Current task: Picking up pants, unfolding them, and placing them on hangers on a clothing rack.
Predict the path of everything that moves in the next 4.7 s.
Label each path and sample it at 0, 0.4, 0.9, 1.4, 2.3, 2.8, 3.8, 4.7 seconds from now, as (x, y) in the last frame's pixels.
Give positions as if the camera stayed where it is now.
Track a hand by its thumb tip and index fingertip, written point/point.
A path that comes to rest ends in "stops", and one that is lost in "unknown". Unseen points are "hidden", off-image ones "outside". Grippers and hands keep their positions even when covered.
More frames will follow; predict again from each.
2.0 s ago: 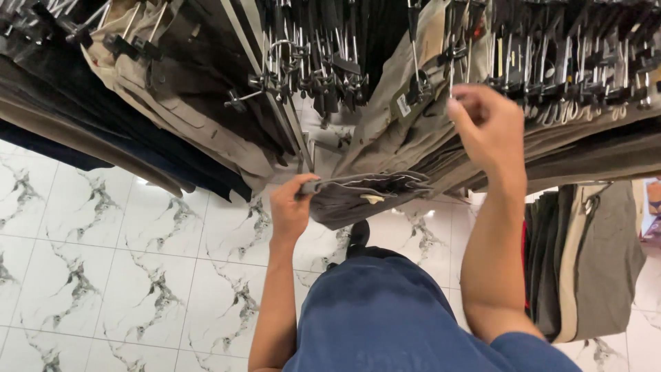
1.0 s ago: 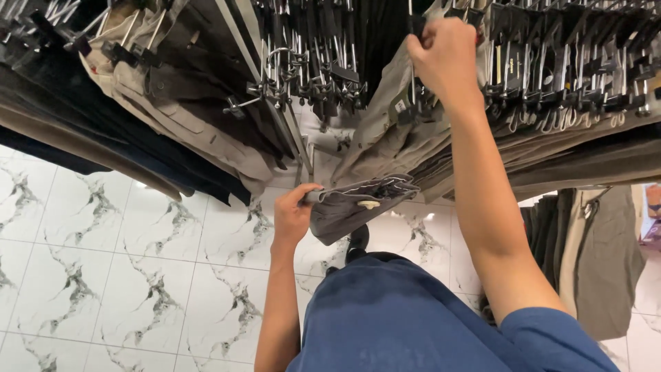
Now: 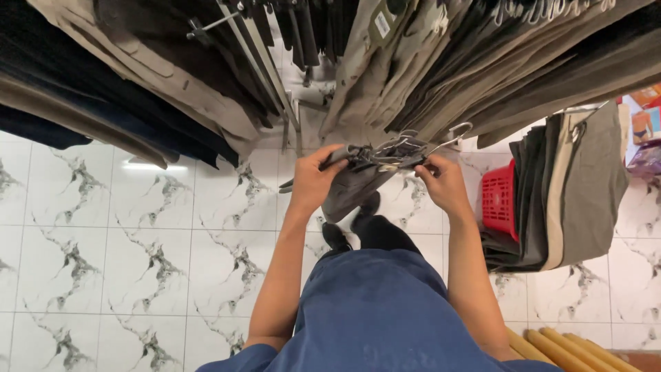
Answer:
dark grey pants: (356, 181) (393, 189) (452, 172) (490, 180) (449, 178) (452, 157) (432, 172) (452, 157)
black and metal clip hanger: (408, 160) (431, 160) (476, 160) (483, 170) (471, 151) (457, 132) (447, 131) (463, 168)
left hand: (347, 159)/(348, 147) (399, 175)/(382, 154) (460, 177)/(445, 161) (487, 200)/(482, 183) (419, 174)/(404, 164) (376, 139)/(368, 136) (377, 136)/(361, 126) (443, 171)/(431, 161)
right hand: (415, 166)/(417, 170) (438, 165)/(437, 167) (472, 161)/(488, 140) (501, 167)/(490, 149) (521, 145)/(520, 129) (521, 147)/(557, 115) (506, 143)/(521, 142) (446, 173)/(456, 146)

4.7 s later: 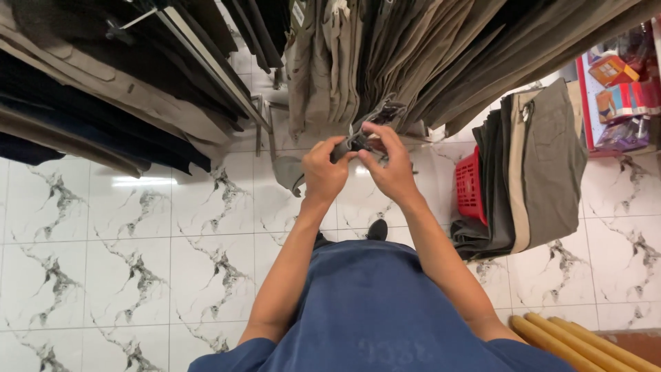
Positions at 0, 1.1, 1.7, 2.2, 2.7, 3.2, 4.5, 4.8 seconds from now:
dark grey pants: (364, 134) (353, 177) (353, 174) (347, 170) (342, 183) (341, 157) (358, 155) (385, 160)
black and metal clip hanger: (374, 145) (392, 145) (389, 144) (388, 140) (389, 162) (354, 127) (330, 123) (329, 125)
left hand: (358, 149)/(346, 141) (353, 154)/(352, 153) (351, 147)/(352, 149) (342, 150)/(341, 151) (330, 153)/(325, 156) (269, 130)/(269, 135) (285, 135)/(257, 125) (400, 145)/(394, 107)
right hand: (357, 150)/(365, 124) (365, 154)/(375, 138) (358, 155)/(366, 133) (405, 160)/(421, 138) (401, 152)/(398, 134) (411, 136)/(420, 128) (397, 143)/(415, 118) (394, 142)/(409, 121)

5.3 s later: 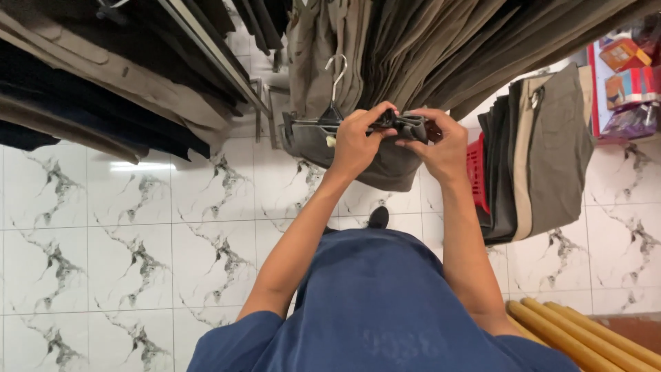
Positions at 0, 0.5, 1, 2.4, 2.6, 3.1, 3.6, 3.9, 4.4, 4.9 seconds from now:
dark grey pants: (382, 163) (371, 167) (378, 164) (378, 158) (370, 157) (370, 150) (364, 153) (348, 165) (363, 161) (365, 150)
black and metal clip hanger: (332, 118) (326, 118) (337, 106) (353, 115) (353, 116) (355, 115) (368, 114) (367, 137) (367, 123) (370, 106)
left hand: (398, 136)/(394, 112) (385, 134)/(384, 103) (389, 140)/(387, 112) (372, 122)/(374, 95) (315, 113)/(305, 105) (307, 133)/(297, 121) (311, 134)/(307, 117) (308, 158)/(304, 141) (314, 142)/(310, 129) (313, 118)/(309, 107)
right hand: (395, 143)/(412, 116) (385, 137)/(398, 120) (394, 129)/(406, 118) (399, 126)/(411, 111) (420, 114)/(434, 100) (425, 131)/(438, 96) (434, 129)/(431, 115) (434, 153)/(423, 136) (437, 134)/(423, 119) (434, 118)/(427, 101)

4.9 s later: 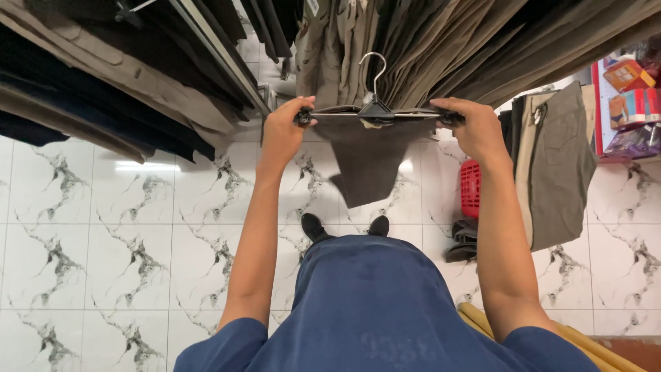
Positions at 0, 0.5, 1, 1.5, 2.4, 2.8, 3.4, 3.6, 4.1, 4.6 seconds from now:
dark grey pants: (369, 155) (373, 164) (381, 179) (368, 180) (387, 173) (374, 172) (386, 163) (387, 165) (418, 155) (441, 163)
black and metal clip hanger: (375, 112) (379, 129) (383, 150) (389, 157) (405, 161) (409, 149) (411, 152) (410, 154) (454, 141) (466, 139)
left hand: (318, 121)/(315, 111) (321, 137)/(317, 119) (325, 158)/(323, 140) (329, 165)/(328, 147) (360, 164)/(372, 150) (348, 162)/(355, 146) (348, 149)/(358, 131) (347, 146)/(350, 122) (337, 220)/(335, 219) (307, 239)/(308, 241)
right hand: (437, 126)/(431, 109) (442, 144)/(433, 129) (447, 164)/(439, 148) (455, 169)/(443, 154) (395, 141)/(395, 127) (412, 105)/(415, 87) (427, 126)/(434, 143) (426, 128)/(434, 147) (496, 110)/(485, 128) (513, 113)/(500, 127)

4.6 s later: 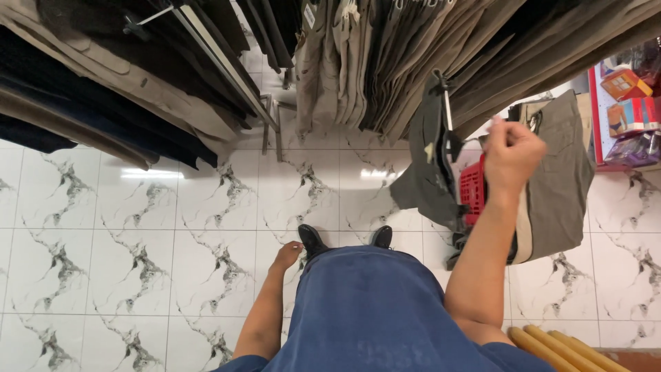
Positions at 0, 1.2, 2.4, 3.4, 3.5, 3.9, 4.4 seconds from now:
dark grey pants: (429, 167) (409, 169) (432, 170) (420, 166) (433, 172) (417, 166) (422, 164)
black and metal clip hanger: (452, 145) (433, 147) (471, 148) (461, 148) (478, 151) (442, 149) (447, 142)
right hand: (496, 119)/(484, 133) (464, 126)/(454, 142) (498, 123)/(482, 139) (520, 122)/(505, 140) (529, 123)/(511, 143) (478, 127)/(468, 145) (472, 123)/(462, 139)

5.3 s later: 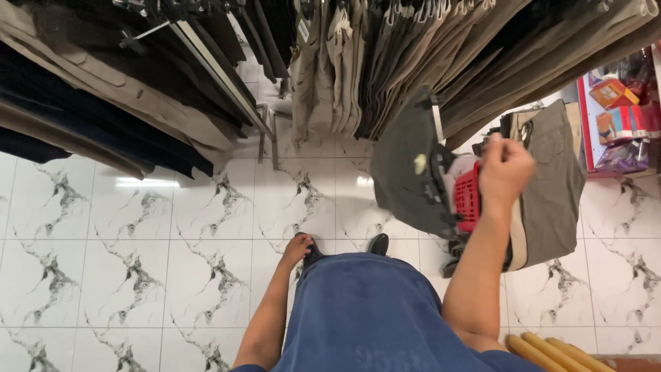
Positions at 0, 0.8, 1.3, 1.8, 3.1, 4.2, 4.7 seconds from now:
dark grey pants: (408, 174) (376, 182) (341, 162) (294, 193) (297, 203) (289, 194) (264, 205)
black and metal clip hanger: (445, 157) (385, 164) (355, 164) (272, 180) (280, 190) (269, 183) (228, 187)
left hand: (311, 237)/(311, 236) (376, 159)/(382, 157) (378, 152)/(382, 156) (253, 164)/(274, 173) (242, 181)/(264, 196) (240, 168)/(260, 186) (212, 172)/(237, 187)
right hand: (492, 134)/(481, 148) (408, 152)/(409, 138) (378, 169)/(385, 151) (414, 201)/(412, 188) (406, 255)/(405, 251) stops

